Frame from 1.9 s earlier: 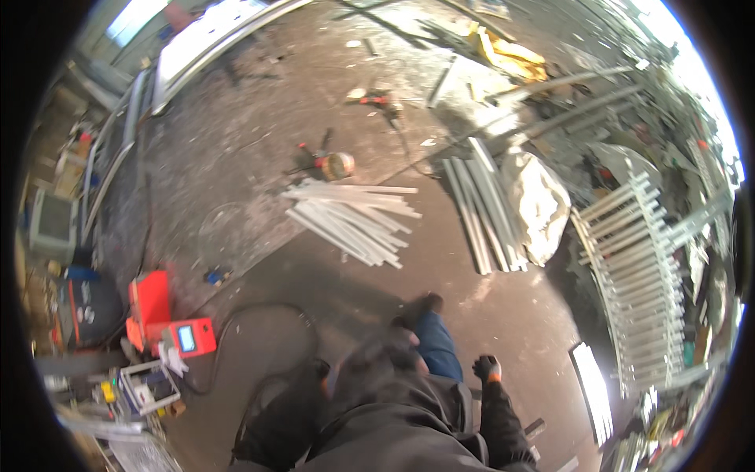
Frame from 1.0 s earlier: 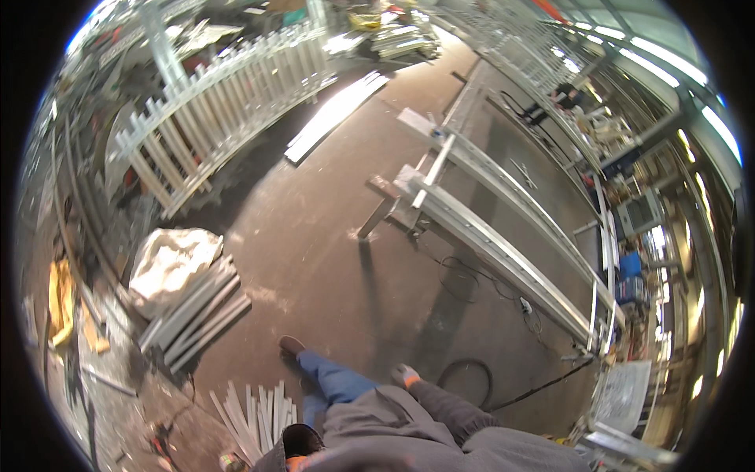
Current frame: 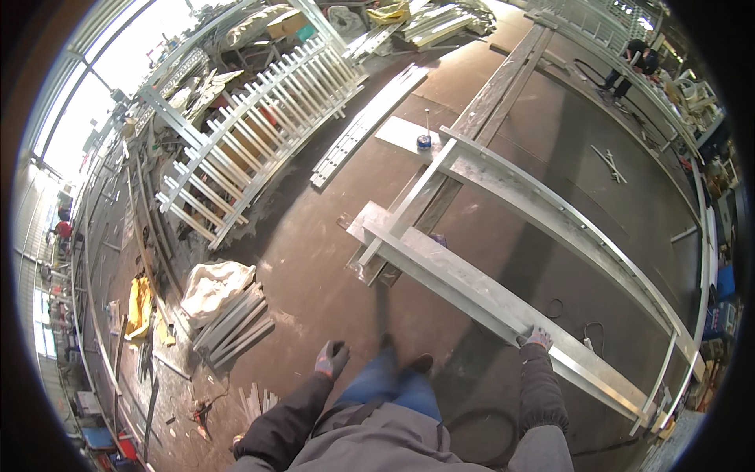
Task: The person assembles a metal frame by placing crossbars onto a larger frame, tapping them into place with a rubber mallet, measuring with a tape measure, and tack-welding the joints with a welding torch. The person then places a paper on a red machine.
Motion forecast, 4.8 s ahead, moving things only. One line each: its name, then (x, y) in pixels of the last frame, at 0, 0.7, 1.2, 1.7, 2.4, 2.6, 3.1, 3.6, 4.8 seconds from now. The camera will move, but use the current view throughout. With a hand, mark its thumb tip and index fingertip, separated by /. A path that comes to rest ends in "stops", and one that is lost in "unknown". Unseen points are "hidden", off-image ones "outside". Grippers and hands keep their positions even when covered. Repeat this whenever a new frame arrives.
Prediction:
aluminium frame with slotted rails: (531, 271) (534, 255) (546, 224) (619, 170) (660, 233) (652, 259) (602, 226) (552, 233) (563, 251)
left hand: (345, 348)/(343, 345) (362, 268)/(357, 263) (355, 214)/(345, 200) (500, 255)/(506, 225) (466, 292)/(475, 279) (457, 316)/(465, 307) (488, 344)/(493, 333) (511, 344)/(510, 342) (636, 335)/(649, 322)
right hand: (518, 340)/(536, 323) (519, 348)/(528, 341) (575, 332)/(586, 317) (702, 207)/(705, 167) (657, 142)/(652, 148) (625, 165)/(627, 170) (593, 203)/(592, 199) (581, 224)/(585, 222) (525, 341)/(527, 340)

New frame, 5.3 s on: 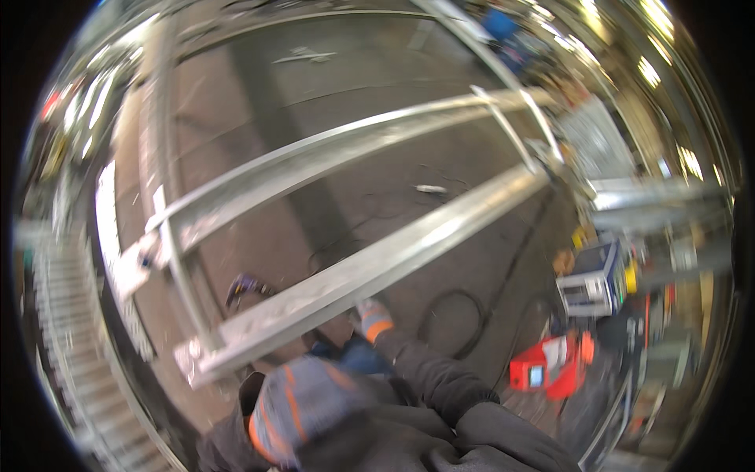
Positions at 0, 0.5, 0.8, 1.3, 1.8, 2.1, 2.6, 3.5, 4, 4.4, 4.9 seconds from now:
aluminium frame with slotted rails: (372, 201) (394, 196) (391, 198) (331, 225) (331, 225) (331, 225) (331, 225) (331, 225) (331, 225) (331, 225) (320, 233)
square aluminium crossbar: outside outside outside outside outside outside outside (224, 443) (398, 329) (351, 365) (314, 393)
square aluminium crossbar: outside outside outside outside outside outside outside (207, 466) (182, 325) (189, 274) (192, 281)
left hand: (348, 410)/(362, 388) (294, 303)/(291, 287) (296, 339)/(290, 326) (364, 471)/(362, 468) outside outside outside outside (232, 390)/(222, 384) (215, 326)/(206, 326) (283, 346)/(267, 317)
right hand: (356, 317)/(360, 303) (380, 437)/(377, 440) (389, 434)/(388, 434) (432, 365)/(430, 368) (347, 403)/(348, 401) (301, 451)/(288, 444) (275, 449)/(270, 449) outside/(323, 469) (377, 386)/(389, 368) (356, 431)/(368, 418) (314, 464)/(320, 463)

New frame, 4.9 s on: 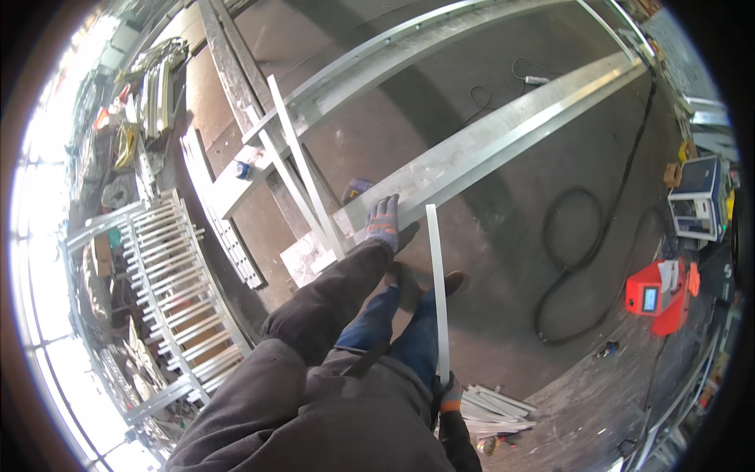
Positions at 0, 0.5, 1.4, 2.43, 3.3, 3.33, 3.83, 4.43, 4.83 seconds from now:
aluminium frame with slotted rails: (442, 100) (445, 96) (434, 103) (456, 94) (441, 93) stops
square aluminium crossbar: (440, 295) (414, 299) (439, 282) (412, 224) (418, 209) (413, 202) (393, 173) stops
left hand: (413, 226)/(393, 196) (421, 220)/(401, 195) (417, 213)/(399, 195) (418, 214)/(407, 189) (423, 216)/(419, 197) stops
right hand: (435, 377)/(442, 376) (422, 378)/(430, 374) (482, 338)/(474, 336) (451, 293)/(456, 285) (470, 309)/(473, 305) (467, 304)/(471, 299) (449, 269)/(450, 264) (451, 270)/(453, 263) (447, 264)/(448, 256)

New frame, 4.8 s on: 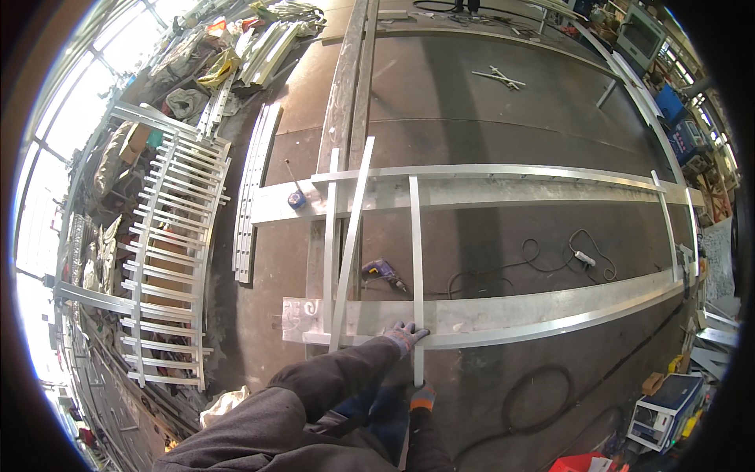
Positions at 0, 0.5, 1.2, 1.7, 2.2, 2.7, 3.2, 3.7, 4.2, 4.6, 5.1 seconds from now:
aluminium frame with slotted rails: (501, 253) (503, 252) (504, 251) (502, 252) (502, 250) (475, 245) (463, 242) stops
left hand: (406, 351)/(427, 331) (406, 347)/(427, 331) (408, 350)/(422, 331) (404, 348)/(420, 329) (408, 349)/(423, 330) (431, 324)/(414, 306) stops
right hand: (414, 386)/(419, 380) (412, 384)/(417, 378) (408, 382)/(413, 379) (408, 384)/(413, 377) (412, 387)/(422, 378) (421, 232)/(441, 218) (412, 202)/(426, 194) (414, 202)/(427, 193) (413, 202)/(427, 193) (413, 198)/(428, 191) (411, 204)/(428, 195)

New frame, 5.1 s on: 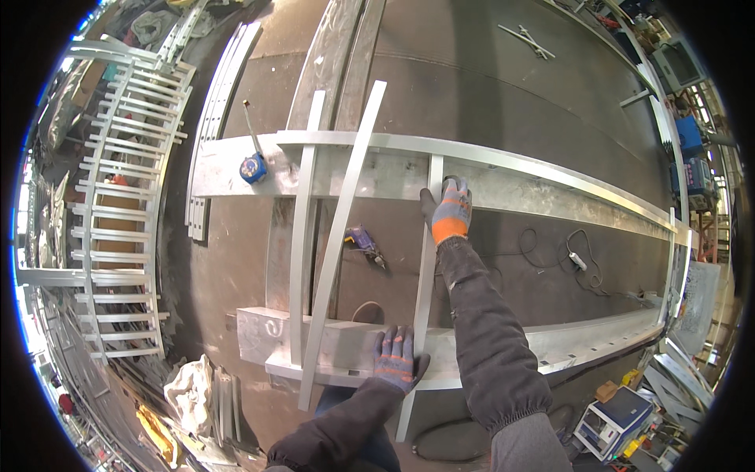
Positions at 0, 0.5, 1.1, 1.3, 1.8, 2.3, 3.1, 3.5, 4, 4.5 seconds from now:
aluminium frame with slotted rails: (478, 262) (475, 265) (509, 222) (509, 222) (509, 222) (509, 222) (509, 222) (635, 280) (629, 277) (632, 283)
square aluminium crossbar: (423, 295) (427, 277) (429, 317) (425, 308) (433, 279) stops
square aluminium crossbar: (336, 238) (336, 238) (336, 238) (328, 249) (371, 281) (504, 355) (570, 421) (623, 375) (619, 383) (599, 396)
left hand: (426, 357)/(409, 329) (426, 355)/(407, 329) (410, 314)/(401, 298) (340, 301)/(321, 279) (377, 356)/(369, 346) (501, 417)/(497, 409) (584, 380)/(586, 364) (604, 348)/(610, 327) (604, 342)/(607, 325) (604, 342)/(608, 325)
right hand: (424, 192)/(449, 182) (425, 167)/(446, 163) (408, 401)/(402, 395) (399, 384)/(397, 379) (457, 408)/(450, 405) (476, 455)/(484, 446) (555, 429)/(566, 421) (621, 373)/(628, 366) (608, 389)/(614, 380) (587, 404)/(592, 396)

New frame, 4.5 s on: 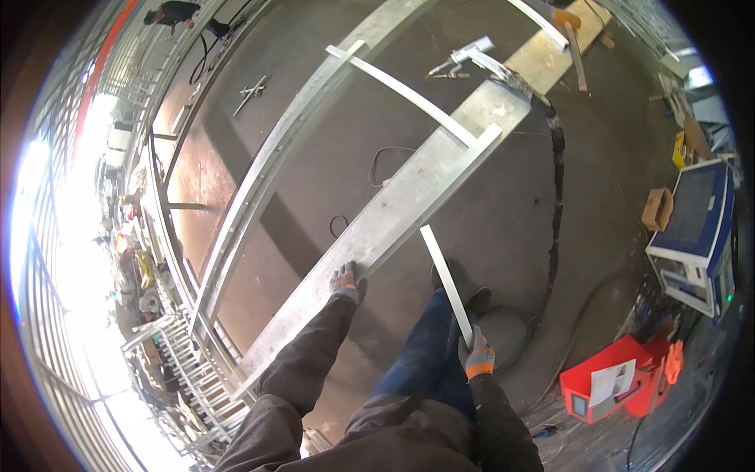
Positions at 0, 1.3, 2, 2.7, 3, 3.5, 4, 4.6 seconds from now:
aluminium frame with slotted rails: (313, 212) (318, 209) (338, 179) (331, 200) stops
square aluminium crossbar: (465, 328) (487, 303) (486, 302) (495, 302) (491, 302) (482, 302) (466, 303) (462, 276)
left hand: (366, 280)/(354, 261) (419, 227)/(401, 217) stops
right hand: (464, 342)/(473, 325) (481, 302)/(483, 292) (476, 306)/(483, 291) (493, 299)/(490, 285) (490, 303)/(489, 289) (481, 313)/(487, 292) (469, 317)/(479, 302) (482, 310)/(490, 291)

